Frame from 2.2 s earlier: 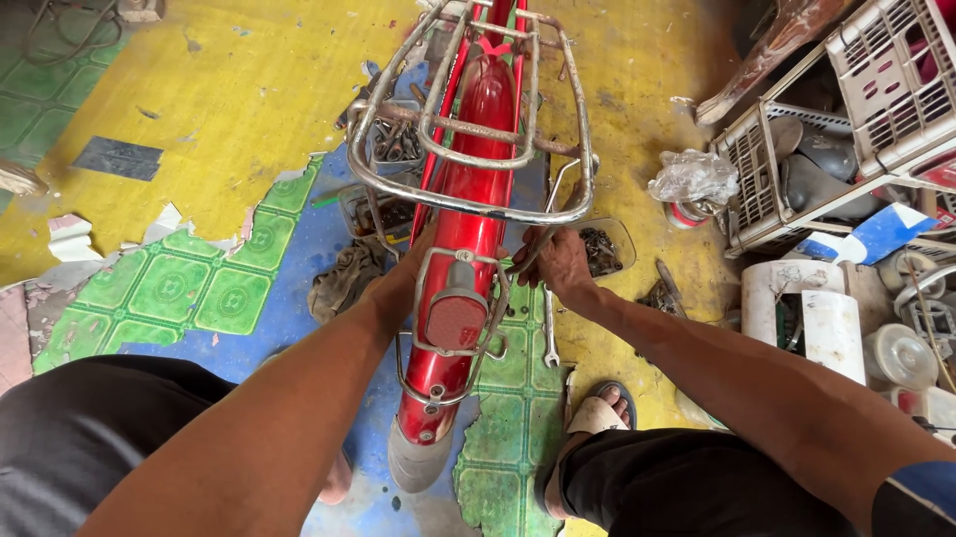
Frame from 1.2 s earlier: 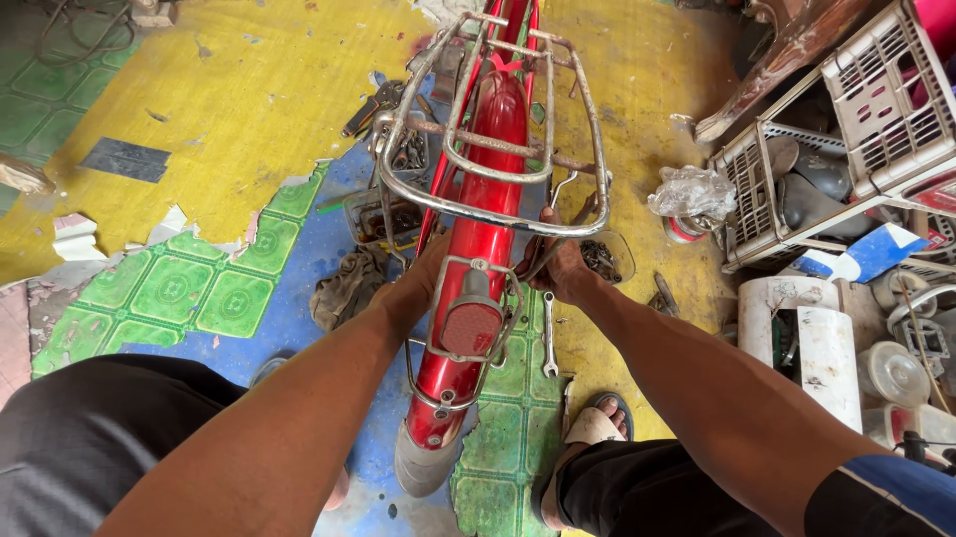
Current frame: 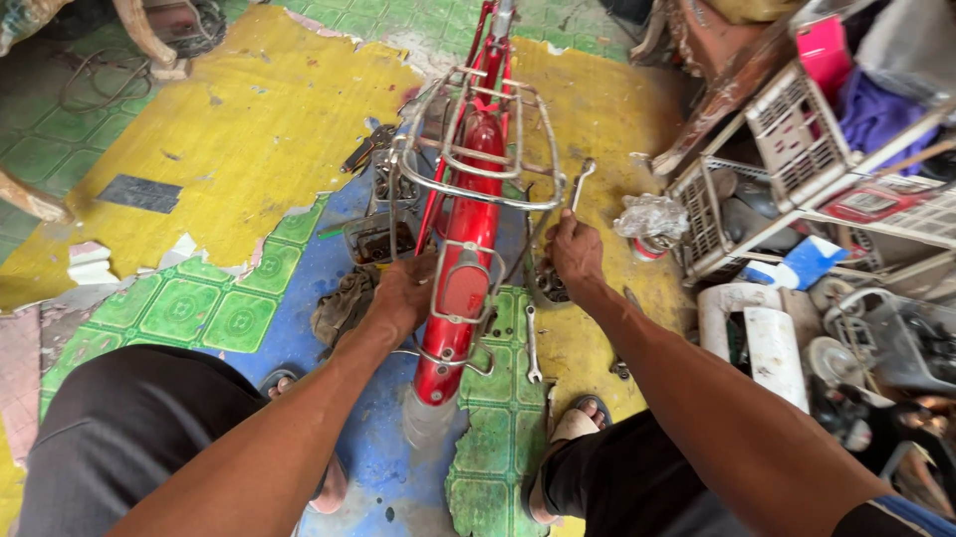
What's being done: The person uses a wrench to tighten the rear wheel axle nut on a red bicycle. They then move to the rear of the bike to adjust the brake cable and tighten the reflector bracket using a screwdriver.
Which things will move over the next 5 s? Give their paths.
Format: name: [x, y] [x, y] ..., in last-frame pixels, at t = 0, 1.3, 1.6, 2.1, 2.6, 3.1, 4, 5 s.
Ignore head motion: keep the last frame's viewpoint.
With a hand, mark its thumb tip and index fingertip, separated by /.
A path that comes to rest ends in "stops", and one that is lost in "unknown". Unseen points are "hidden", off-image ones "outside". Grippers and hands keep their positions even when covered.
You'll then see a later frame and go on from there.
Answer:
silver combination wrench: [577, 194] [582, 204] [582, 221] [567, 227] [574, 216] [552, 257] [522, 336] [507, 357]
red bicycle with rear rack: [474, 194] [465, 191] [462, 193] [461, 195] [455, 192] [453, 194] [453, 199] [443, 204]
left hand: [456, 277]/[451, 264] [428, 260]/[436, 260] [413, 263]/[412, 286] [431, 289]/[422, 284] [414, 266]/[420, 261] [392, 259]/[411, 262] [427, 289]/[416, 276] [386, 269]/[408, 284]
right hand: [565, 210]/[549, 243] [569, 219]/[543, 245] [570, 233]/[548, 259] [556, 240]/[540, 267] [564, 227]/[543, 253] [535, 271]/[528, 289] [525, 337]/[528, 353] [511, 362]/[507, 372]

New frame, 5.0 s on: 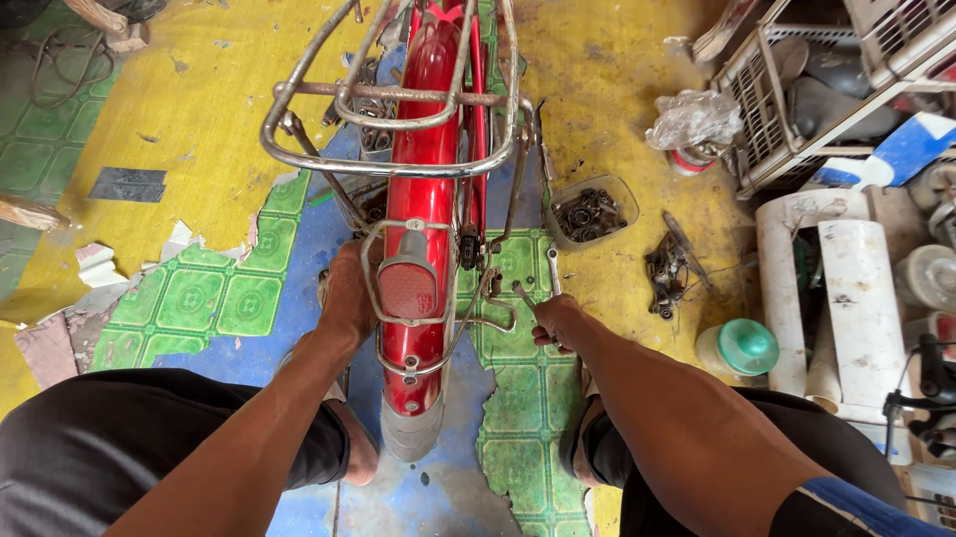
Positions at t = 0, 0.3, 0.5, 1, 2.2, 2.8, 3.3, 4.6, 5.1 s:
silver combination wrench: [532, 307] [528, 320] [524, 319] [522, 309] [530, 332] [530, 332] [530, 332] hidden hidden
red bicycle with rear rack: [426, 149] [416, 157] [413, 161] [413, 167] [463, 165] [404, 197] [460, 151] [509, 202] [412, 29]
left hand: [373, 237]/[402, 249] [377, 240]/[397, 246] [380, 247]/[395, 245] [399, 270]/[401, 267] [427, 257]/[432, 254] [383, 293]/[392, 287] [402, 236]/[424, 240] [354, 217]/[340, 218] outside
right hand: [539, 310]/[536, 320] [537, 332]/[540, 340] [529, 333]/[536, 337] [532, 321]/[541, 329] [528, 226]/[527, 232] [497, 234]/[500, 235] [530, 213]/[526, 200] [600, 160]/[606, 157] outside

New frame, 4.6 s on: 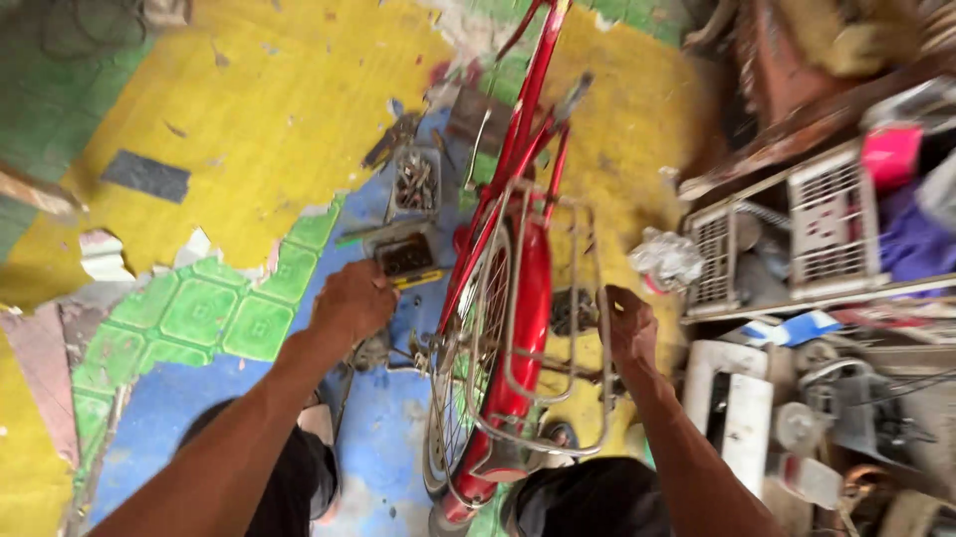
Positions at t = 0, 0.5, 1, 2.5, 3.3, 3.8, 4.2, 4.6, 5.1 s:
red bicycle with rear rack: [515, 291] [477, 312] stops
left hand: [396, 295]/[380, 288] [462, 196]/[421, 173] [451, 56]/[409, 32] [450, 209]/[452, 190] [466, 245]/[475, 231] [460, 270]/[467, 263] [465, 269]/[478, 257] [468, 267]/[496, 252] [476, 267]/[484, 257]
right hand: [602, 293]/[604, 286] [613, 198]/[625, 193] outside/[598, 26] [435, 228]/[448, 224] [447, 272]/[449, 270] [443, 268]/[448, 269] [453, 283]/[459, 280] [451, 282]/[459, 283] [480, 281]/[476, 287]

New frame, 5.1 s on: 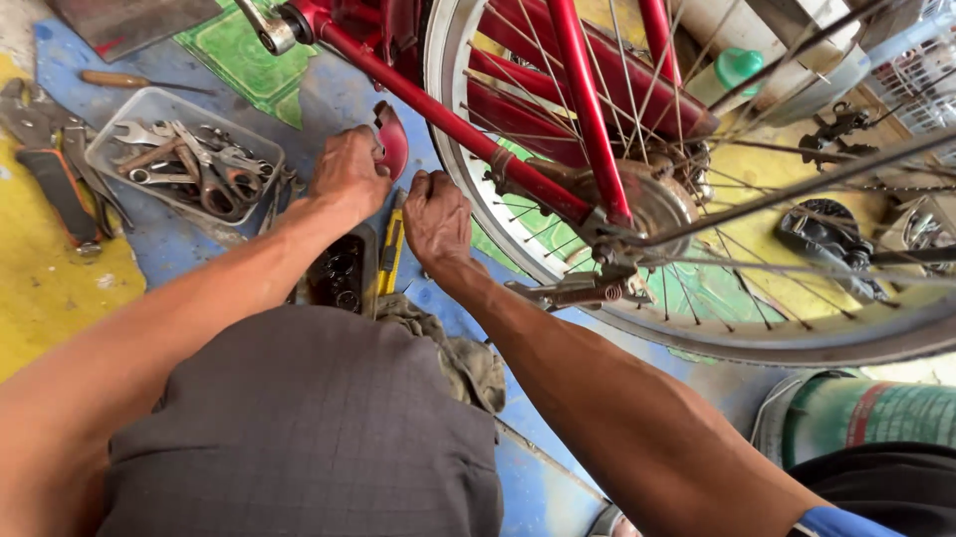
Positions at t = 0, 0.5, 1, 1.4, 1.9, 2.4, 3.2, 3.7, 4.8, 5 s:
curved red chain guard piece: [391, 143] [369, 176] [377, 187] [374, 203] [359, 225] [351, 230] [368, 232] [380, 126] outside outside
green-handled screwdriver: hidden hidden hidden hidden [295, 293] [282, 325] [264, 266] [305, 150] outside [868, 70]
left hand: [387, 170]/[376, 151] [374, 186]/[372, 180] [238, 231]/[232, 244] [278, 254]/[272, 266] [293, 256]/[285, 267] [300, 260]/[288, 267] [282, 199]/[285, 220] [368, 72]/[351, 105] outside outside
right hand: [421, 169]/[420, 186] [398, 150]/[384, 170] [397, 153]/[385, 176] [394, 168]/[384, 191] [384, 187]/[377, 209] [375, 190]/[368, 212] [382, 182]/[376, 210] [420, 82]/[408, 106] unknown

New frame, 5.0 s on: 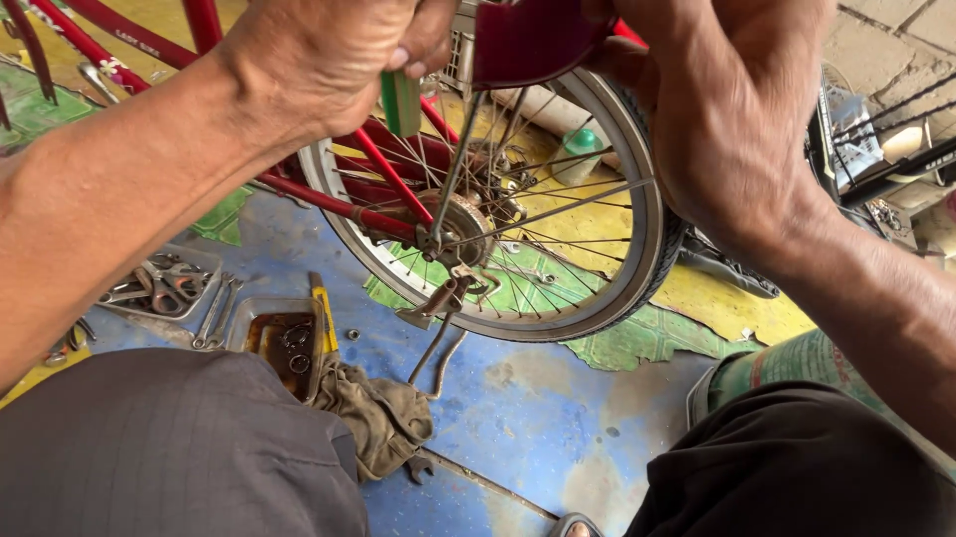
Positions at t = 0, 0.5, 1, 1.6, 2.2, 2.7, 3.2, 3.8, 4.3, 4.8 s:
curved red chain guard piece: [538, 37] [644, 83] [771, 106] [728, 124] [707, 133] [724, 133] [767, 32] outside outside [693, 34]
green-handled screwdriver: [400, 92] [553, 75] [544, 174] [766, 167] [778, 248] [744, 144] [713, 66] [648, 30] [647, 66] [660, 130]
left hand: outside/[428, 31] [609, 137]/[638, 90] [741, 49]/[710, 91] [907, 31]/[854, 78] [833, 109]/[805, 134] [788, 123]/[770, 161] [769, 32]/[746, 95] outside/[699, 38] outside/[656, 18] [636, 73]/[646, 75]
right hand: outside/[606, 0] [673, 166]/[686, 163] [868, 108]/[846, 130] [838, 60]/[823, 71] [757, 145]/[770, 154] [760, 149]/[753, 164] [802, 65]/[799, 68] outside outside outside

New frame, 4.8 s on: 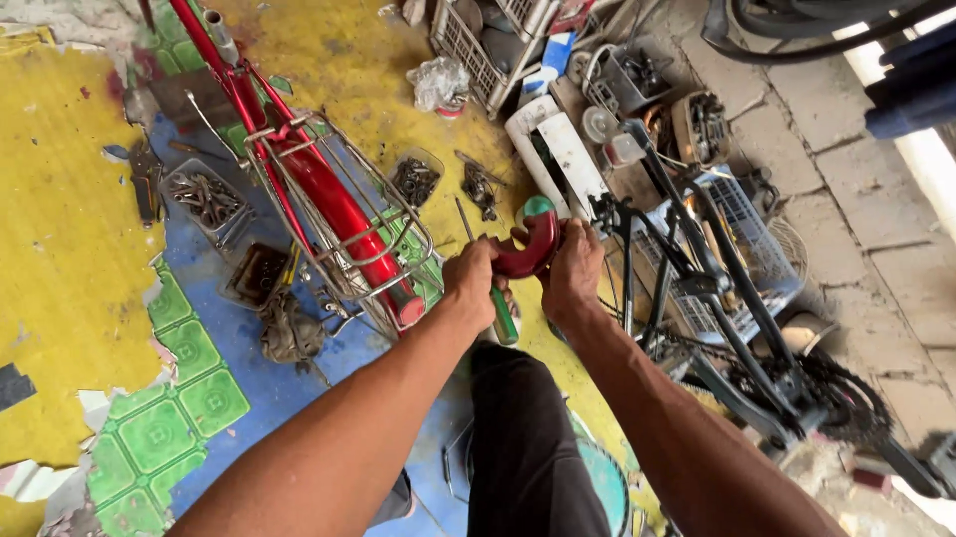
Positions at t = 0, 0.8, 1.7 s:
curved red chain guard piece: [530, 249] [464, 234] [438, 282]
green-handled screwdriver: [490, 288] [451, 247] hidden
left hand: [493, 249]/[500, 253] [473, 249]/[471, 250] [453, 290]/[443, 293]
right hand: [577, 217]/[554, 218] [468, 201]/[465, 214] [428, 241]/[428, 252]

